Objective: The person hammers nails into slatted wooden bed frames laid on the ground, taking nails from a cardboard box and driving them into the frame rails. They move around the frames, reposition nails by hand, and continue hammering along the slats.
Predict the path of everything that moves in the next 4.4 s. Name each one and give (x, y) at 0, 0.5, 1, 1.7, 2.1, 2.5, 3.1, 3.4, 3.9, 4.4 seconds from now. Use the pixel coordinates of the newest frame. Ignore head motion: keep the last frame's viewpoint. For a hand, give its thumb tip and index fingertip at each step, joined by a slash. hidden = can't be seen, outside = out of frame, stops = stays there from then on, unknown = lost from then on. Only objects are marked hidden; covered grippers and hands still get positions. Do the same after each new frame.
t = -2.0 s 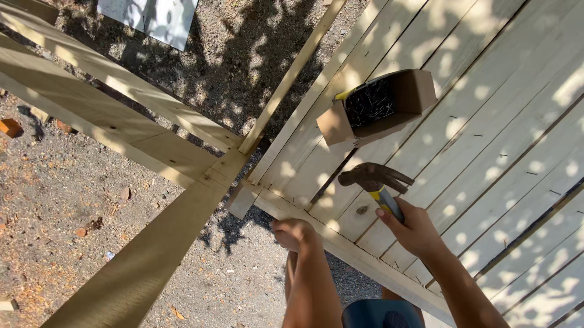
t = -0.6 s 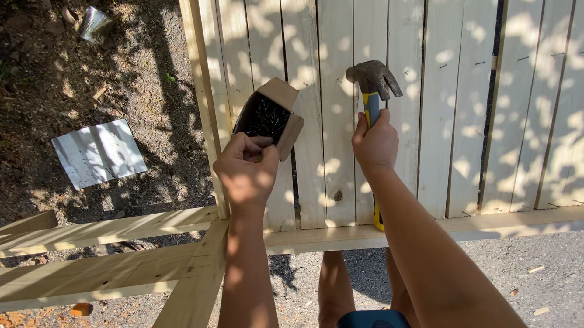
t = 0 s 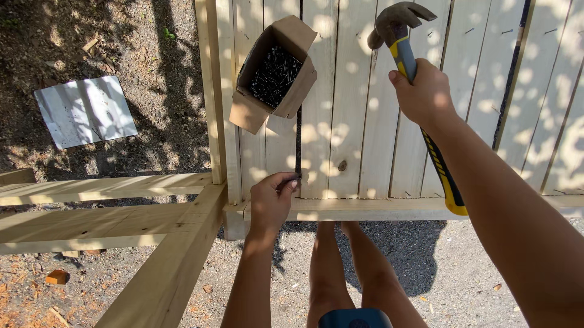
claw hammer with yellow and grey handle: (418, 98) (396, 161) (389, 171) (411, 188) (404, 182) (401, 180) (396, 164) (399, 166) (416, 134) (400, 162)
small dark nail: (294, 179) (306, 183) (314, 189) (319, 188) (315, 186) stops
left hand: (295, 182)/(296, 173) (309, 188)/(308, 186) (314, 195)/(314, 190) (315, 188)/(317, 187) (313, 187)/(317, 186) (314, 187)/(317, 186) (308, 168)/(296, 152) (306, 165)/(295, 152) (272, 74)/(276, 68) (266, 68)/(271, 65)
right hand: (391, 75)/(405, 86) (373, 164)/(387, 166) (370, 177)/(383, 174) (386, 201)/(385, 186) (377, 199)/(375, 186) (378, 195)/(375, 183) (376, 185)/(371, 173) (377, 189)/(372, 175) (396, 140)/(412, 145) (378, 162)/(385, 162)

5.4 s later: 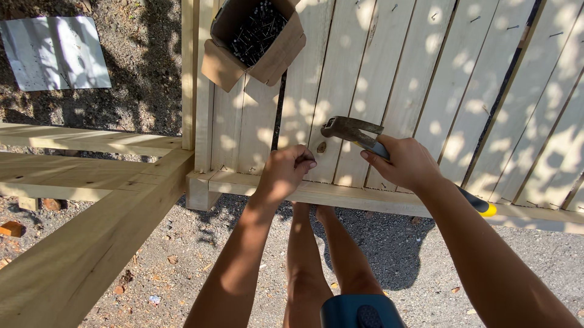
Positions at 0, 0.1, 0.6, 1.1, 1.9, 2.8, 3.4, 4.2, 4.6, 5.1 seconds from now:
claw hammer with yellow and grey handle: (400, 161) (399, 160) (397, 157) (400, 161) (406, 186) (403, 167) (416, 154) (414, 168) (428, 165) (438, 191)
small dark nail: (308, 159) (311, 161) (313, 178) (314, 180) (316, 177) (317, 178) (317, 178) (317, 178) (317, 178) hidden
small dark nail: hidden hidden hidden hidden hidden hidden hidden hidden (263, 17) (334, 160)
left hand: (315, 163)/(311, 158) (317, 164)/(313, 158) (313, 180)/(316, 173) (313, 181)/(317, 176) (313, 180)/(318, 173) (310, 156)/(302, 148) (275, 85)/(270, 76) (245, 34)/(246, 17) (259, 21)/(265, 14) (334, 161)/(343, 146)
right hand: (363, 155)/(379, 157) (364, 154)/(378, 156) (364, 154)/(375, 154) (365, 157)/(379, 158) (384, 199)/(380, 185) (378, 186)/(378, 174) (382, 156)/(389, 150) (378, 163)/(401, 173) (391, 158)/(401, 160) (401, 181)/(413, 183)

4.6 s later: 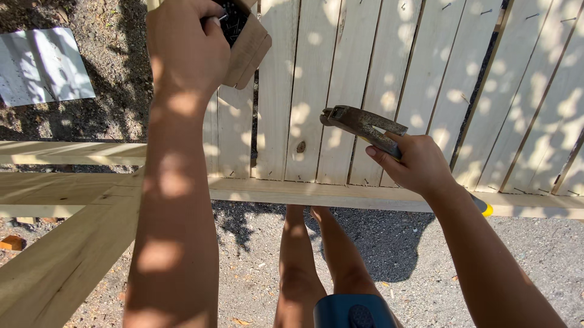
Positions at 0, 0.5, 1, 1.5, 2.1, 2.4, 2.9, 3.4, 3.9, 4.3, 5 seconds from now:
claw hammer with yellow and grey handle: (406, 157) (421, 182) (418, 184) (417, 189) (438, 191) (423, 182) (434, 173) (426, 175) (422, 164) (423, 159) (363, 99)
small dark nail: (222, 16) (316, 157) (325, 180) (326, 186) (330, 186) (328, 183) stops
left hand: (216, 22)/(222, 13) (313, 158)/(321, 142) (326, 182)/(327, 177) (323, 185)/(324, 183) (323, 186)/(325, 184) (322, 182)/(326, 182) (326, 177)/(329, 176) (326, 157)/(338, 123) (325, 156)/(340, 124) (325, 153)/(340, 122) (262, 121)/(251, 101)
right hand: (368, 152)/(380, 153) (383, 174)/(396, 175) (376, 177)/(390, 175) (377, 181)/(390, 180) (399, 200)/(404, 187) (381, 205)/(388, 188) (393, 194)/(398, 179) (392, 200)/(398, 182) (386, 193)/(392, 174) (386, 181)/(394, 164) (340, 90)/(356, 104)

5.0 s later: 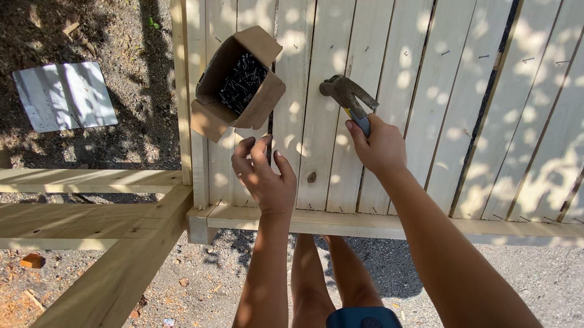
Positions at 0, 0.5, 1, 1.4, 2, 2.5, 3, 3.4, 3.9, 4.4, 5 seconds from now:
claw hammer with yellow and grey handle: (370, 130) (371, 156) (370, 160) (420, 193) outside outside outside outside outside outside outside
left hand: (276, 154)/(266, 137) (263, 124)/(257, 118) (284, 158)/(287, 146) (301, 161)/(297, 131) (433, 229)/(457, 200) outside outside outside outside outside outside
right hand: (348, 123)/(363, 135) (346, 138)/(358, 141) (342, 138)/(353, 143) (398, 187)/(407, 200) outside/(578, 286) outside outside outside outside outside outside

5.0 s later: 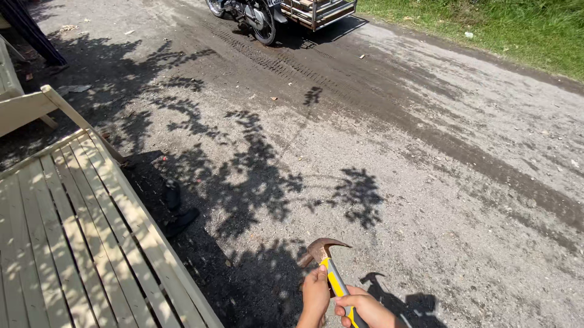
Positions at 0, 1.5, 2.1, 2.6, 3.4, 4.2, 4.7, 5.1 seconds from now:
claw hammer with yellow and grey handle: (339, 290) (167, 134) (99, 126) (59, 126) (86, 157) (80, 162) (80, 162) hidden
left hand: (323, 261)/(332, 268) (125, 170)/(129, 169) (69, 173)/(72, 172) (41, 187)/(36, 185) (88, 193)/(86, 194) (65, 164)/(64, 164) (57, 115)/(51, 113) (64, 76)/(59, 76)
right hand: (336, 301)/(334, 298) (167, 140)/(167, 141) (103, 133)/(103, 135) (64, 133)/(65, 135) (81, 167)/(77, 174) (86, 143)/(78, 147) (75, 90)/(62, 83) (84, 63)/(76, 53)

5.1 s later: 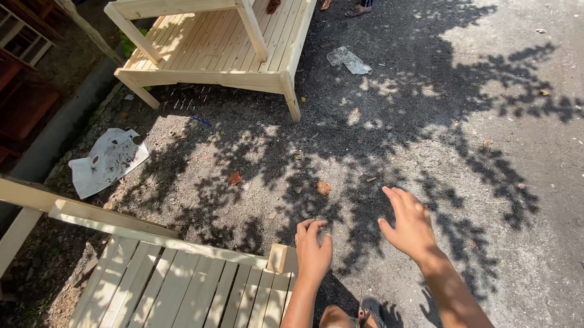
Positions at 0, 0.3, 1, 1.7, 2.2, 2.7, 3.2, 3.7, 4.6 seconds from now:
short wooden block: hidden hidden outside outside outside outside outside outside (281, 9)
left hand: (327, 237)/(323, 224) (333, 172)/(331, 163) (338, 58)/(338, 54) outside outside outside (311, 1)/(301, 5) (305, 3)/(296, 8) outside/(280, 1)
right hand: (380, 221)/(387, 187) (379, 170)/(387, 140) (381, 59)/(387, 43) outside outside outside outside/(304, 1) outside outside/(297, 0)

